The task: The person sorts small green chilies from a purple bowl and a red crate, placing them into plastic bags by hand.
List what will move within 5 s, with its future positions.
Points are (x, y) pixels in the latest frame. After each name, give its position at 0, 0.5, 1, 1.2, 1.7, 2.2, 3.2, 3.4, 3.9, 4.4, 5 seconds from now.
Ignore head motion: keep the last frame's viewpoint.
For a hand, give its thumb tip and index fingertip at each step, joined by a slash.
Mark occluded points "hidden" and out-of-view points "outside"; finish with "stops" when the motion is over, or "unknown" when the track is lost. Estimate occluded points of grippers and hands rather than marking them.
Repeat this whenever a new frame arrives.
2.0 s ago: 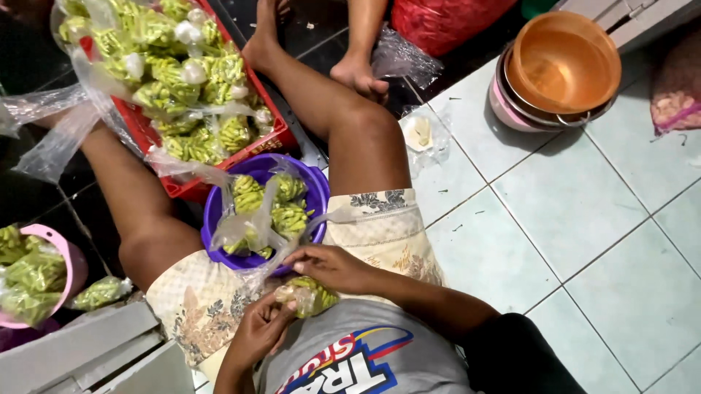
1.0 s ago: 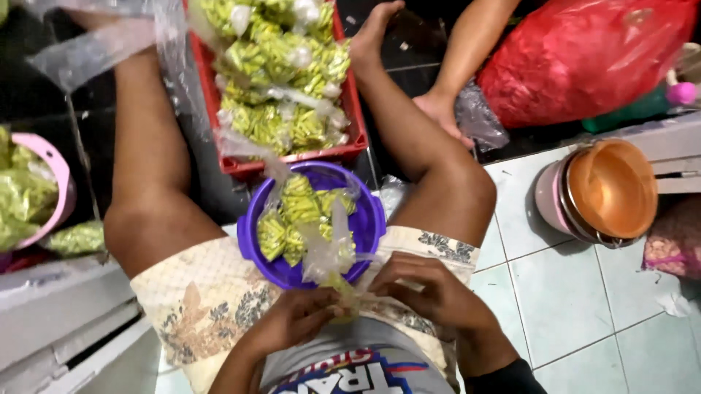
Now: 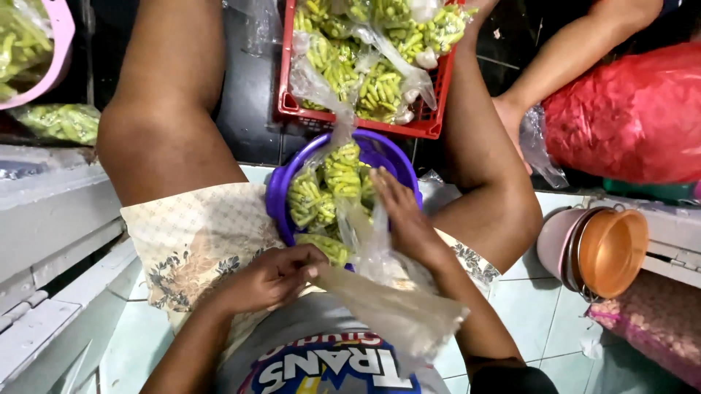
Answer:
clear plastic bag of green chilies: (345, 279) (339, 276) (332, 266) (329, 265) (331, 265) (337, 266) (331, 257) (331, 256) (335, 257) (330, 256) (326, 254)
bunch of bagged green chilies: (370, 213) (375, 185) (513, 37) (424, 22) (359, 16) (359, 16) hidden hidden hidden hidden hidden
small bag of green chilies: (342, 167) (342, 167) (342, 167) (342, 167) (350, 95) (348, 88) hidden hidden hidden hidden hidden
small bag of green chilies: (310, 200) (310, 200) (310, 200) (310, 200) (310, 200) (323, 205) (327, 88) (327, 88) (327, 88) hidden hidden
long-tailed bag of green chilies: hidden hidden (325, 204) (325, 204) (325, 204) (325, 204) (325, 204) (325, 204) (392, 209) (349, 65) (379, 40)
left hand: (312, 265)/(325, 275) (320, 277)/(329, 284) (320, 276)/(328, 280) (319, 278)/(328, 281) (323, 268)/(330, 275) (320, 266)/(337, 256) (323, 273)/(330, 278) (323, 268)/(333, 265) (322, 265)/(335, 264) (322, 270)/(333, 271) (328, 268)/(341, 275)
right hand: (390, 232)/(375, 169) (425, 184)/(392, 175) outside/(615, 19) outside (355, 147)/(378, 109) (348, 196)/(337, 168) (388, 208)/(373, 196) (379, 234)/(341, 219) (448, 224)/(436, 196) (354, 56)/(365, 33) (337, 268)/(322, 234)

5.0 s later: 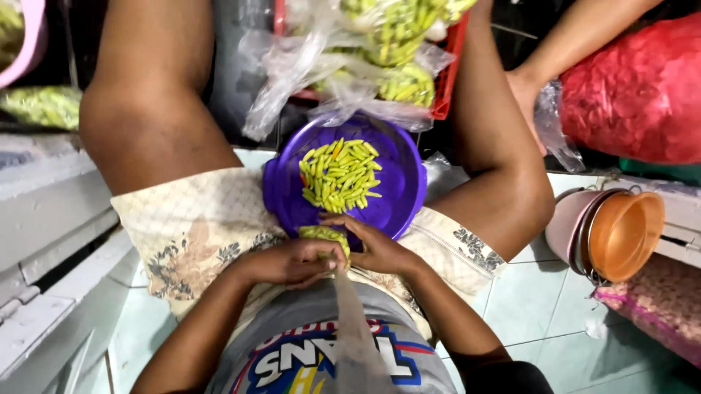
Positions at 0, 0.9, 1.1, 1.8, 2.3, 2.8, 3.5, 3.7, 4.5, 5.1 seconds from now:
clear plastic bag of green chilies: (331, 243) (404, 216) (421, 212) (364, 218) (347, 210) (353, 211) (371, 197) (369, 202) (380, 238) (415, 262)
left hand: (333, 257)/(346, 264) (326, 217)/(335, 229) (332, 214)/(358, 209) (343, 228)/(361, 203) (326, 186)/(338, 220) (307, 185)/(319, 167) (311, 186)/(328, 171) (315, 187)/(335, 176) (321, 189)/(351, 185) (314, 191)/(330, 179)
right hand: (342, 257)/(327, 222) (439, 228)/(445, 196) (455, 231)/(470, 205) (389, 240)/(387, 236) (363, 237)/(364, 216) (377, 233)/(378, 201) (404, 218)/(408, 211) (404, 216)/(405, 211) (462, 311)/(464, 312) (520, 282)/(526, 272)

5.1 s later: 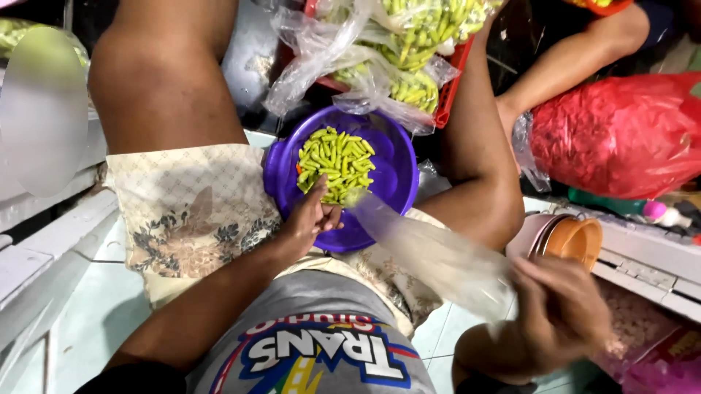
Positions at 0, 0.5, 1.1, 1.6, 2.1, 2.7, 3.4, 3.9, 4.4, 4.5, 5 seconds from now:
clear plastic bag of green chilies: (427, 252) (617, 62) hidden hidden hidden hidden hidden hidden hidden hidden hidden
clear plastic bag of green chilies: hidden hidden hidden (438, 5) (406, 162) (350, 183) (387, 231) (419, 239) (426, 208) (414, 200) (508, 67)
left hand: (318, 179)/(328, 172) (317, 182)/(338, 176) (325, 183)/(344, 180) (331, 187)/(347, 187) (322, 188)/(324, 183) (310, 177)/(318, 156) (312, 184)/(322, 167) (324, 183)/(330, 160) (321, 185)/(327, 161) (321, 187)/(328, 163) (316, 184)/(318, 154)
right hand: (526, 274)/(533, 264) outside outside (443, 32)/outside (411, 176)/(436, 143) (369, 190)/(368, 188) (449, 297)/(447, 294) (456, 280)/(468, 273) (491, 269)/(519, 270) (462, 267)/(475, 258) outside

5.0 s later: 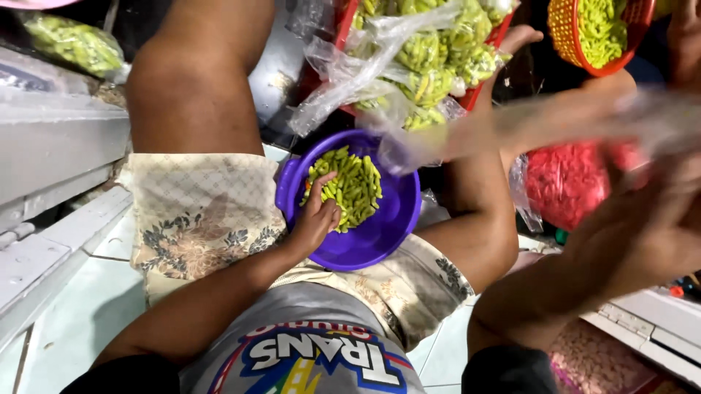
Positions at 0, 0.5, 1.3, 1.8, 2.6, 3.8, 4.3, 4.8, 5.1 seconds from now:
clear plastic bag of green chilies: hidden hidden (515, 132) (370, 223) (373, 225) hidden hidden hidden hidden
clear plastic bag of green chilies: hidden hidden hidden hidden hidden hidden (458, 70) (514, 149) (368, 270)
left hand: (333, 203)/(338, 174) (335, 203)/(343, 174) (335, 198)/(345, 178) (333, 202)/(340, 174) (330, 195)/(339, 185) (331, 201)/(329, 167) (329, 198)/(333, 169) (336, 202)/(349, 185) (335, 202)/(341, 184)
right hand: outside/(696, 143) outside (489, 127)/(524, 101) (372, 256)/(388, 217) (399, 255)/(404, 229) (601, 38)/(660, 25) (443, 110)/(446, 97) (530, 164)/(529, 159) (388, 251)/(365, 247)

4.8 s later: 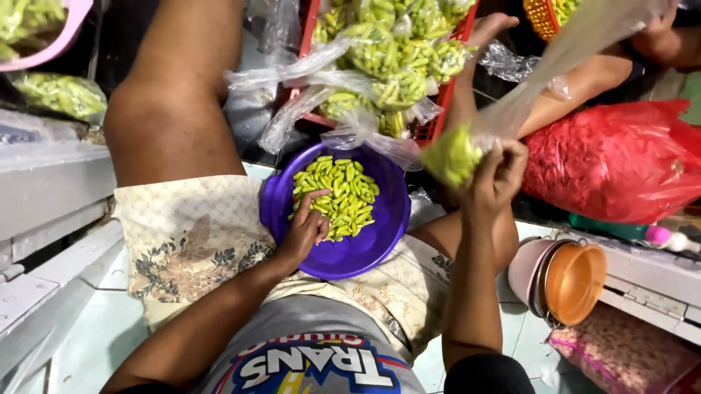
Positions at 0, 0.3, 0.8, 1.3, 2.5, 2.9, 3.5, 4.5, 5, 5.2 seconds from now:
clear plastic bag of green chilies: (476, 137) (356, 272) (359, 236) (351, 213) (388, 231) (378, 237) (437, 239) outside stops
left hand: (319, 210)/(330, 192) (319, 210)/(324, 192) (310, 201)/(319, 182) (321, 203)/(328, 184) (322, 213)/(327, 190) (320, 211)/(328, 188) (318, 217)/(328, 192) (325, 214)/(335, 191) (323, 216)/(332, 194) (321, 215)/(330, 194)
right hand: (494, 150)/(493, 145) (374, 252)/(353, 250) (361, 275)/(367, 224) (375, 246)/(381, 215) (444, 265)/(439, 253) (489, 124)/(490, 108) (572, 115)/(572, 94) (304, 29)/outside outside outside

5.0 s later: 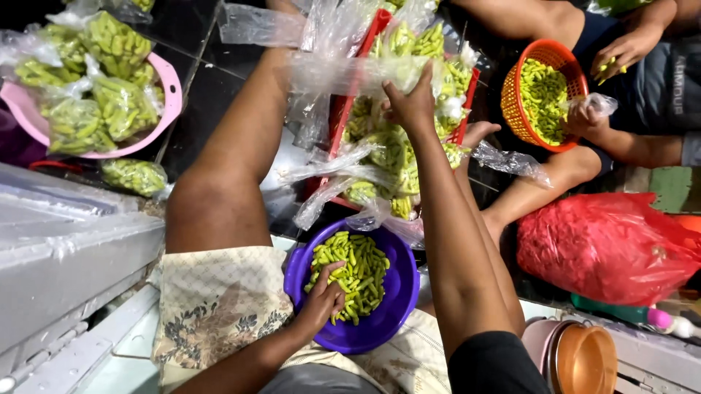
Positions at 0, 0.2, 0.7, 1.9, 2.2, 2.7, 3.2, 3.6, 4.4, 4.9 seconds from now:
clear plastic bag of green chilies: (350, 77) (348, 77) (324, 33) (365, 100) (365, 100) (365, 100) hidden hidden hidden hidden
clear plastic bag of green chilies: hidden hidden hidden (410, 196) (390, 297) (355, 271) (385, 292) (410, 319) (425, 305) (442, 181)
left hand: (338, 284)/(346, 263) (336, 282)/(344, 263) (329, 283)/(340, 267) (335, 280)/(348, 272) (332, 286)/(344, 270) (324, 276)/(334, 265) (339, 273)/(335, 302) (338, 279)/(344, 261) (331, 281)/(333, 253) (334, 283)/(333, 253)
right hand: (386, 84)/(435, 62) (397, 82)/(406, 86) (335, 79)/(324, 83) (417, 215)/(426, 194) (406, 299)/(409, 272) (380, 282)/(387, 273) (423, 299)/(429, 296) (455, 337)/(458, 333) (501, 350)/(496, 324) (546, 141)/(562, 111)

